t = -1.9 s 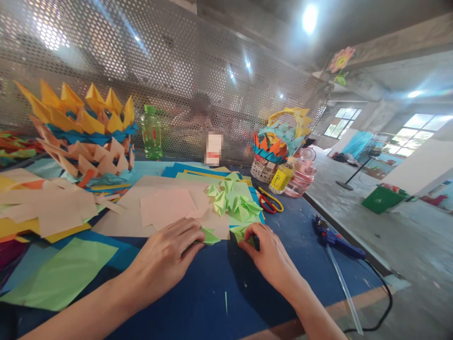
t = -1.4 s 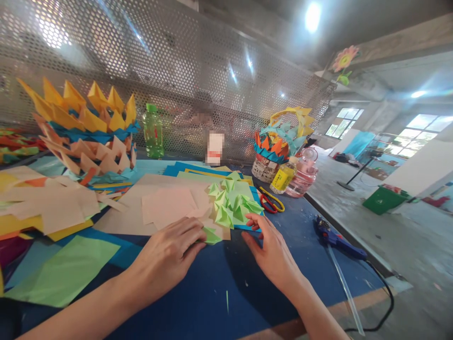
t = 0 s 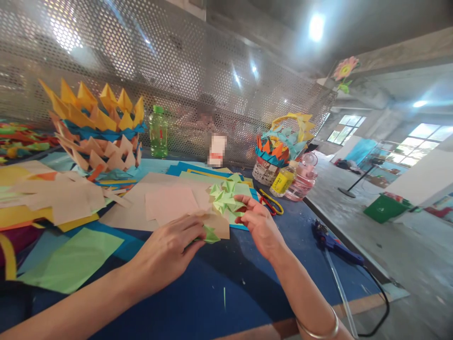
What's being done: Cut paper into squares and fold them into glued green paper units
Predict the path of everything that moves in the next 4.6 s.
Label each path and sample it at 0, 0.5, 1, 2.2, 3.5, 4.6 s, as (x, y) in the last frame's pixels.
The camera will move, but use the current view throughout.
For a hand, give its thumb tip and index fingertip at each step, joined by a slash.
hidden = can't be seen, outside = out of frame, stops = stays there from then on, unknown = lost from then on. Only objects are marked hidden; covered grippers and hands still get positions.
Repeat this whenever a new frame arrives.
chain of folded green paper units: (210, 234) (211, 236) (209, 233) (196, 233) (192, 232) (190, 232)
folded green paper unit: (233, 210) (232, 206) (239, 205) (217, 229) (213, 233) (214, 233)
left hand: (201, 238)/(203, 244) (202, 237)/(204, 243) (201, 235)/(204, 241) (202, 234)/(200, 240) (196, 233)/(195, 242) (199, 236)/(199, 229)
right hand: (241, 216)/(235, 200) (235, 207)/(240, 212) (235, 210)/(236, 206) (224, 233)/(234, 242) (218, 238)/(230, 251) (219, 240)/(224, 247)

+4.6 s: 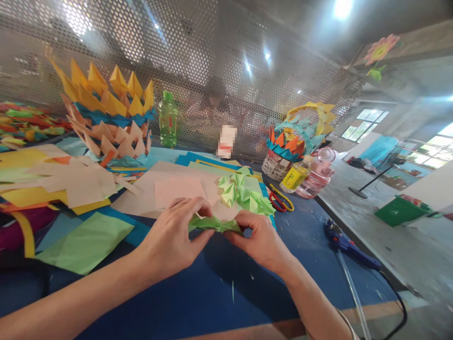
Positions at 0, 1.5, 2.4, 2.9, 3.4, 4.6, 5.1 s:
chain of folded green paper units: (200, 223) (203, 233) (207, 229) (208, 228) (208, 228) (208, 232) (210, 235)
folded green paper unit: (224, 226) (222, 232) (226, 228) (226, 229) (225, 230) (226, 234) (228, 237)
left hand: (208, 227)/(209, 220) (211, 242)/(210, 235) (207, 233)/(211, 229) (206, 231)/(208, 229) (207, 232)/(209, 230) (205, 234)/(209, 234) (208, 237)/(210, 237)
right hand: (228, 233)/(233, 241) (223, 236)/(219, 237) (231, 236)/(225, 223) (254, 274)/(255, 279) (268, 324)/(258, 339) (239, 280)/(239, 290) (265, 285)/(253, 269)

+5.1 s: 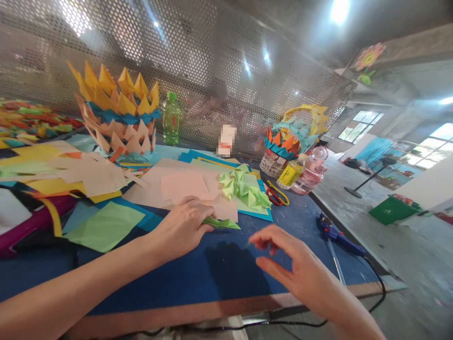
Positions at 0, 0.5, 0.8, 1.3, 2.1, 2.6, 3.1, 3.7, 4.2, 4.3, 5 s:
chain of folded green paper units: (212, 222) (204, 219) (193, 207) (191, 200) (198, 204) (173, 195) stops
folded green paper unit: (229, 225) (226, 225) (220, 216) (206, 203) (212, 207) hidden hidden hidden hidden hidden hidden
folded green paper unit: hidden hidden hidden (257, 199) (246, 200) (224, 206) (218, 201) (221, 205) (222, 207) (221, 210) (221, 211)
left hand: (211, 225)/(213, 224) (213, 227)/(219, 209) (203, 214)/(203, 205) (186, 200)/(185, 198) (219, 207)/(218, 199) (217, 207)/(210, 216) (215, 201)/(208, 210) (218, 204)/(214, 216) (222, 207)/(218, 201) (224, 211)/(219, 212) (205, 214)/(219, 217)
right hand: (261, 261)/(251, 248) (227, 228)/(222, 228) (220, 220)/(217, 222) (262, 192)/(259, 196) (243, 194)/(240, 199) (245, 196)/(243, 187) (249, 198)/(245, 198) (222, 217)/(223, 197) (232, 206)/(225, 211) (228, 209)/(223, 214) (221, 215)/(216, 221)

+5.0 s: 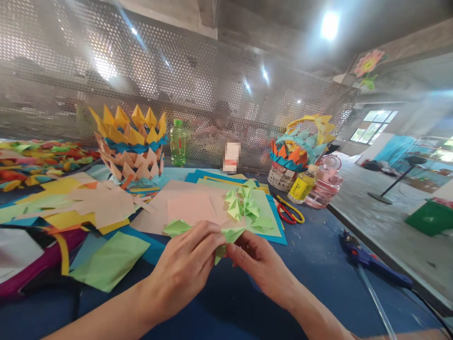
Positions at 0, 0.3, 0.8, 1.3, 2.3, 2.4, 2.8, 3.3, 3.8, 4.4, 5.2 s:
folded green paper unit: (228, 240) (236, 236) (221, 244) (225, 245) (229, 243) (230, 243) (229, 241) (228, 243) (228, 249) (229, 238) (226, 247)
left hand: (212, 243)/(226, 247) (214, 246)/(228, 240) (228, 244)/(226, 245) (228, 238)/(222, 238) (227, 231)/(227, 235) (230, 240)/(225, 239) (227, 239)/(223, 240) (226, 241)/(223, 242) (226, 235)/(226, 234) (225, 229)/(225, 235) (226, 246)/(222, 240)
right hand: (227, 246)/(224, 250) (233, 240)/(231, 251) (227, 252)/(225, 266) (227, 248)/(225, 253) (233, 242)/(232, 243) (233, 241)/(232, 243) (239, 234)/(234, 230) (231, 245)/(228, 235) (233, 245)/(231, 248) (235, 239)/(230, 241) (232, 247)/(225, 238)

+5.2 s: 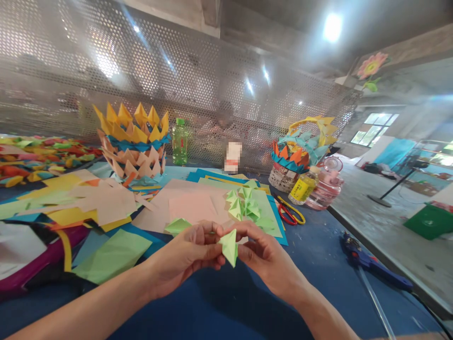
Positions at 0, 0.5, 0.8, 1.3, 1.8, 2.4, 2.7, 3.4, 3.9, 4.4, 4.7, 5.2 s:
chain of folded green paper units: (180, 227) (180, 227) (180, 227) (210, 231) (216, 234) (222, 235) (220, 233) (216, 235) (213, 236) (213, 234) (212, 230) (211, 221)
folded green paper unit: (229, 246) (222, 272) (237, 229) (243, 238) (242, 237) (245, 241) stops
blue hot glue gun: (371, 260) (371, 260) (371, 260) (371, 260) (371, 260) (360, 251) (363, 251) (362, 252) (299, 215) (266, 223) (260, 229) (260, 234)
left hand: (229, 245)/(224, 240) (231, 255)/(232, 245) (223, 237)/(223, 231) (215, 235)/(219, 228) (218, 229)/(223, 220) (220, 231)/(219, 233) (221, 234)/(218, 230) (217, 235)/(220, 231) (213, 235)/(219, 234) (210, 235)/(217, 237) (214, 231)/(216, 238) (216, 227)/(219, 233)
right hand: (235, 247)/(228, 238) (236, 260)/(223, 241) (247, 229)/(248, 234) (246, 232)/(246, 231) (248, 229)/(247, 227) (363, 254)/(363, 258) (352, 246)/(378, 257) (367, 258)/(364, 246) (288, 231)/(282, 229) (258, 237)/(255, 239) (255, 243)/(249, 239) (255, 247)/(251, 238)

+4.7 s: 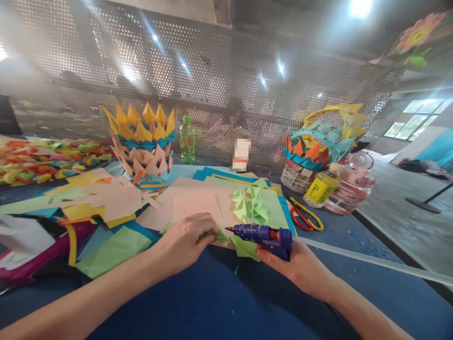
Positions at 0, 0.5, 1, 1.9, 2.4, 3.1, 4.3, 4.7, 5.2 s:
chain of folded green paper units: (211, 233) (209, 223) (210, 224) (210, 221) (209, 220) (205, 214) (206, 221) (212, 235) (211, 241)
folded green paper unit: (246, 248) (246, 248) (246, 248) (246, 248) (246, 248) (246, 248) (246, 248) (242, 245) (234, 251)
blue hot glue gun: (263, 235) (264, 241) (264, 247) (267, 247) (268, 245) (314, 225) (375, 269) stops
left hand: (214, 234)/(217, 242) (215, 231)/(218, 236) (215, 234)/(221, 239) (212, 230)/(218, 232) (211, 226)/(217, 228) (209, 220)/(214, 222) (212, 224)/(215, 229) (214, 235)/(213, 244) (217, 247)/(216, 253)
right hand: (258, 251)/(253, 246) (257, 255)/(256, 244) (259, 259)/(260, 260) (256, 256)/(272, 263) (258, 253)/(274, 261) (320, 233)/(320, 227) (278, 272)/(275, 248) (249, 253)/(246, 228) (249, 251)/(242, 239)

